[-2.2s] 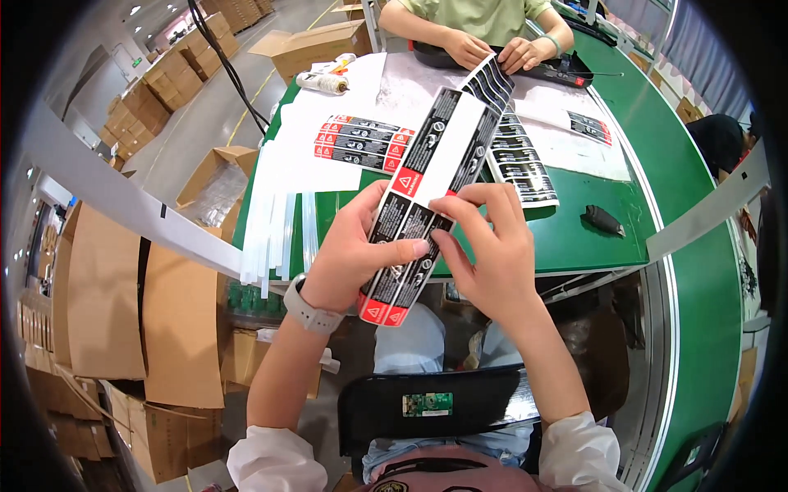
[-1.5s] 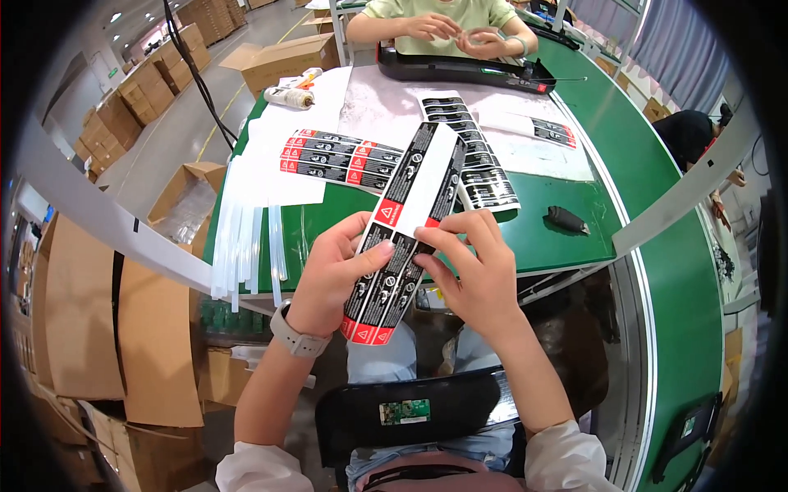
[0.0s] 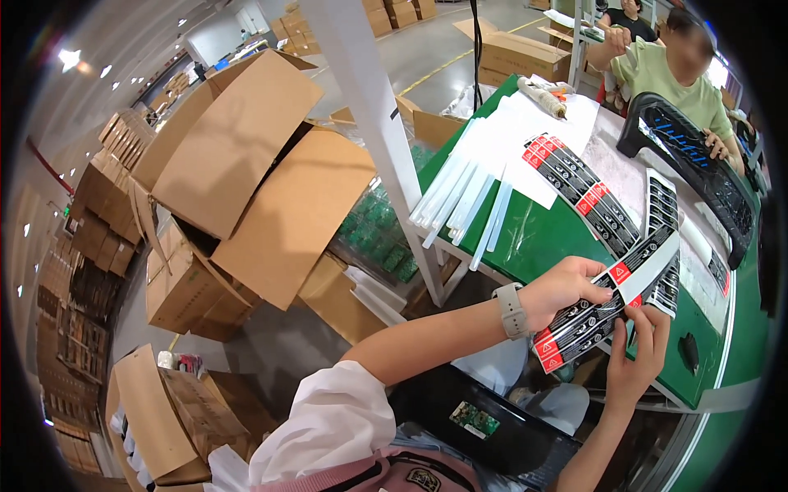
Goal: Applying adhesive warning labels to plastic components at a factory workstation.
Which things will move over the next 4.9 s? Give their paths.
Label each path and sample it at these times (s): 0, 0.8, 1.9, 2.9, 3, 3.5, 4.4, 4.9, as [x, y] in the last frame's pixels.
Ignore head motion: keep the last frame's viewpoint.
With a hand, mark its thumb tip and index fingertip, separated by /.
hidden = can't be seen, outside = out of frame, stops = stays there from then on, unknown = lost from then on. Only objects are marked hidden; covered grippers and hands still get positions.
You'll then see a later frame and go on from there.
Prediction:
warning label backing sheet: [609, 295] [614, 293] [560, 199] stops
black plastic panel with circuit board: [483, 424] [483, 424] [489, 430] [522, 417] [516, 418] [532, 402] [524, 405] [527, 413]
black and red warning label: [584, 344] [588, 339] [561, 401] [587, 406] [600, 418] [536, 414] [511, 380] [507, 393]
left hand: [611, 295]/[622, 284] [615, 294]/[626, 285] [455, 385]/[457, 375] [485, 387]/[483, 367] [475, 377]/[475, 361] [473, 360]/[472, 347] [458, 380]/[477, 369] [462, 399]/[476, 374]
right hand: [623, 322]/[633, 307] [625, 324]/[634, 312] [568, 442]/[579, 422] [566, 457]/[606, 430] [566, 461]/[615, 436] [566, 436]/[579, 426] [540, 409]/[543, 403] [537, 415]/[540, 411]

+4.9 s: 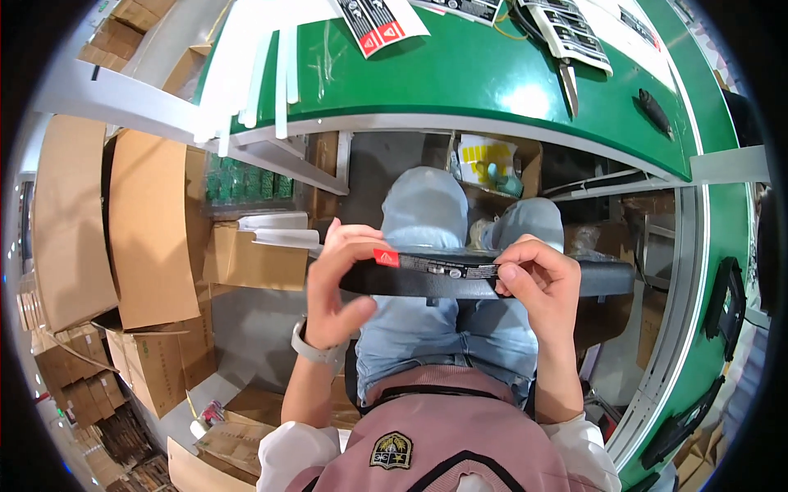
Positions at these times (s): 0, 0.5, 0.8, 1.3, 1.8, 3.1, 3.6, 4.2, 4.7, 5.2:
black plastic panel with circuit board: [480, 277] [473, 278] [470, 281] [467, 278] [470, 281] [491, 267] [506, 247] [685, 231] [723, 218] [723, 218]
black plastic panel with circuit board: [726, 305] [726, 305] [726, 305] [726, 305] [726, 305] [726, 305] [726, 305] [704, 360] [707, 401] [554, 345]
black and red warning label: [437, 264] [429, 286] [432, 289] [430, 291] [425, 289] [402, 275] hidden hidden hidden hidden
left hand: [385, 304]/[384, 261] [383, 275]/[367, 282] [382, 276]/[367, 283] [385, 277]/[348, 283] [382, 274]/[345, 278] [364, 267]/[362, 243] [322, 250]/[336, 224] [693, 242]/[691, 241] [734, 272]/[724, 258] [402, 182]/[449, 186]
right hand: [497, 271]/[497, 264] [480, 288]/[488, 289] [478, 289]/[488, 292] [478, 290]/[491, 296] [476, 290]/[488, 298] [642, 299]/[666, 279] [677, 352]/[700, 348] [684, 393]/[682, 394] [675, 431]/[680, 425] [627, 354]/[631, 339]

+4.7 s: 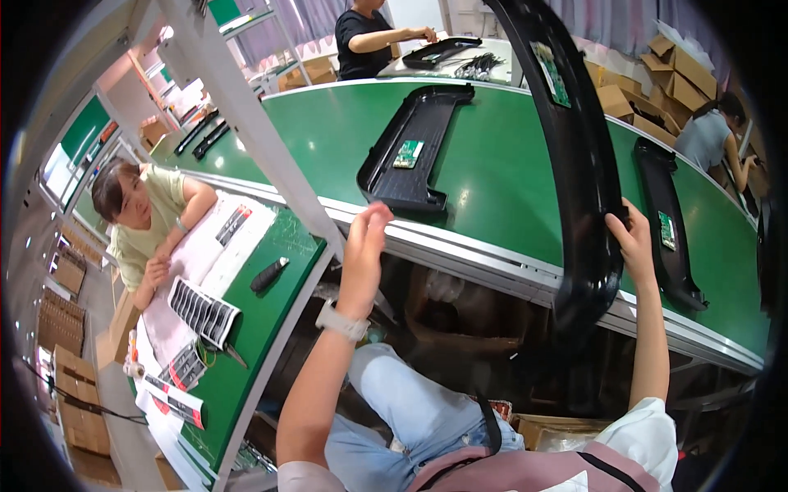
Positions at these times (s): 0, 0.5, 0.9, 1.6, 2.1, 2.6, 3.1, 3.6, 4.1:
warning label backing sheet: [172, 400] [172, 400] [172, 400] [187, 404] [190, 419] [193, 414] [192, 391] [183, 397] [183, 397]
black plastic panel with circuit board: [576, 160] [374, 435] [356, 452] [341, 461] [341, 461] [341, 461] [341, 461] [361, 442] [341, 442]
black and red warning label: hidden hidden hidden [209, 415] [210, 434] [210, 430] [188, 408] [318, 393] [326, 397]
black and red warning label: hidden hidden hidden [201, 424] [204, 440] [205, 436] [204, 422] [189, 421] [189, 421]
left hand: [364, 216]/[376, 208] [252, 459]/[279, 434] [312, 485]/[300, 478] [184, 403]/[180, 400] [190, 417]/[182, 409] [189, 412]/[183, 404] [181, 396]/[177, 393] [275, 449]/[259, 442] [311, 485]/[300, 476]
right hand: [605, 217]/[601, 205] [448, 347]/[430, 344] [318, 407]/[301, 405] [198, 401]/[192, 395] [198, 412]/[184, 408] [199, 408]/[184, 404] [198, 399]/[193, 396] [370, 403]/[339, 387] [367, 390]/[338, 390]

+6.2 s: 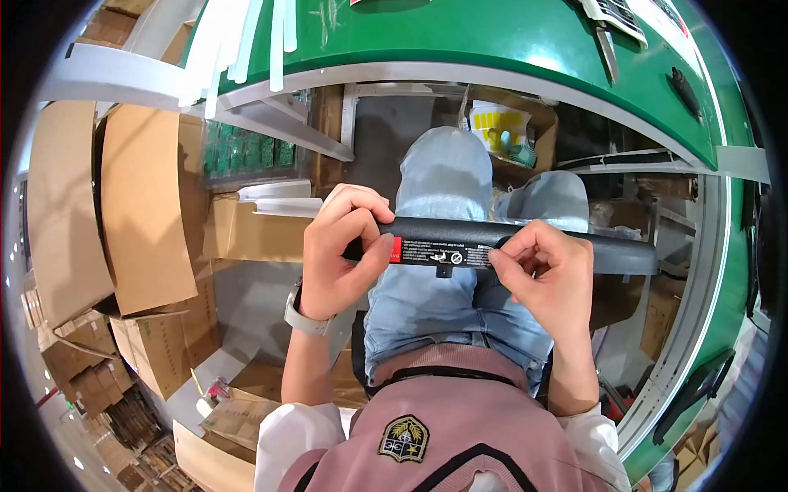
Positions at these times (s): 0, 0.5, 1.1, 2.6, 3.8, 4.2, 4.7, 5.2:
black plastic panel with circuit board: [492, 244] [487, 251] [511, 249] [520, 224] [734, 302] stops
black plastic panel with circuit board: [693, 396] [693, 396] [693, 396] [728, 384] hidden [707, 293] [486, 269] [476, 263]
left hand: [385, 242]/[364, 249] [387, 255]/[348, 258] [381, 247]/[341, 252] [336, 221]/[353, 187] unknown
right hand: [495, 253]/[509, 258] [494, 266]/[508, 272] [477, 261]/[493, 263] [708, 379]/[707, 387] [639, 412]/[656, 413] [506, 483]/[504, 486] [506, 87]/[508, 35] outside

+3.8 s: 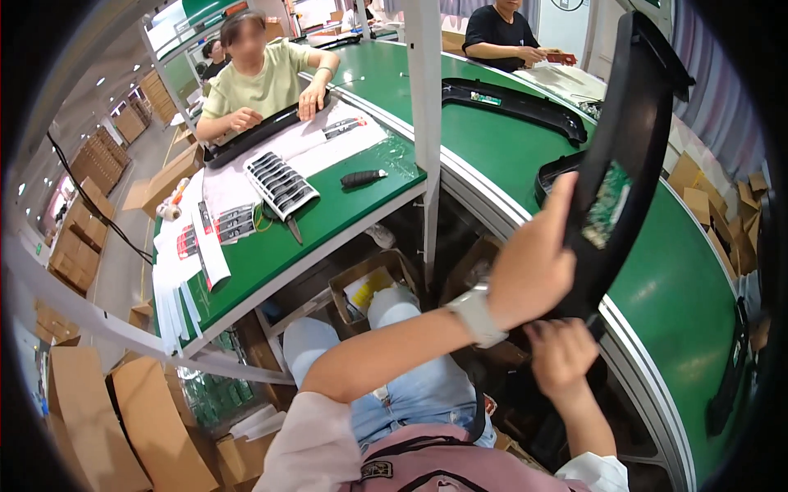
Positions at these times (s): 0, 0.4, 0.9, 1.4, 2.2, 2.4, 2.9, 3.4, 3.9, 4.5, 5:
warning label backing sheet: [209, 244] [209, 244] [209, 244] [213, 251] [230, 257] [230, 254] [227, 256] [228, 253] [227, 255] [212, 251] [214, 251]
black plastic panel with circuit board: [613, 184] [411, 251] [354, 376] [347, 377] [347, 377] [347, 377] [347, 377] [347, 377] [347, 377] [347, 377] [356, 367]
black and red warning label: hidden hidden hidden [224, 277] [224, 278] [224, 278] [221, 279] [222, 278] [221, 280] [214, 250] [329, 323]
left hand: [561, 252]/[559, 174] [334, 308]/[344, 259] [319, 382]/[321, 360] [210, 258]/[198, 259] [221, 255]/[224, 248] [222, 254]/[225, 248] [217, 253]/[222, 249] [212, 252]/[221, 251] [212, 255]/[218, 254] [201, 257]/[207, 258] [261, 337]/[252, 326]
right hand: [529, 343]/[537, 325] [372, 460]/[327, 441] [260, 293]/[249, 273] [228, 255]/[230, 240] [223, 247]/[218, 242] [223, 247]/[218, 241] [221, 247]/[217, 243] [221, 249]/[217, 244] [220, 253]/[221, 248] [245, 231]/[242, 226] [372, 331]/[348, 308]

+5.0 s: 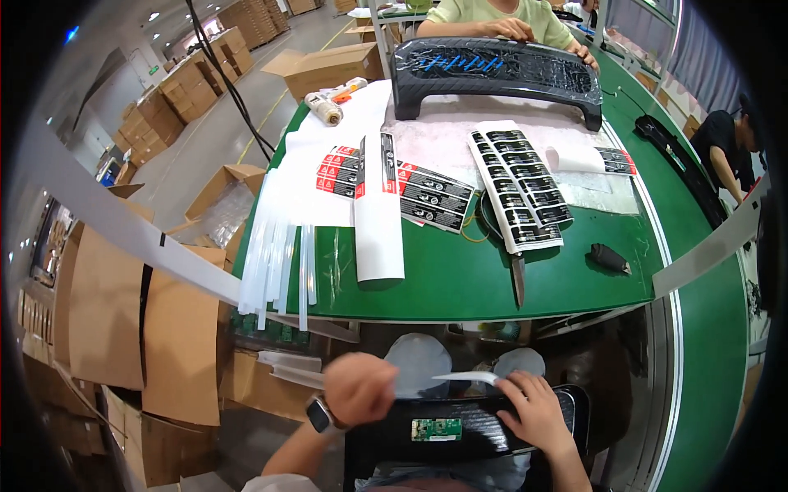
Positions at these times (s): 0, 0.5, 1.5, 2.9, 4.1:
black plastic panel with circuit board: [458, 428] [463, 424] [448, 421] [440, 429] [442, 432]
black and red warning label: [468, 376] [499, 385] [427, 440] [393, 437] [392, 437]
left hand: [395, 373]/[393, 358] [388, 418]/[388, 406] [380, 409]/[384, 396] [358, 428]/[346, 428] [359, 427]/[333, 427]
right hand: [503, 412]/[502, 381] [532, 424]/[529, 399] [476, 461]/[483, 447] [433, 437]/[443, 441] [432, 436]/[443, 441]

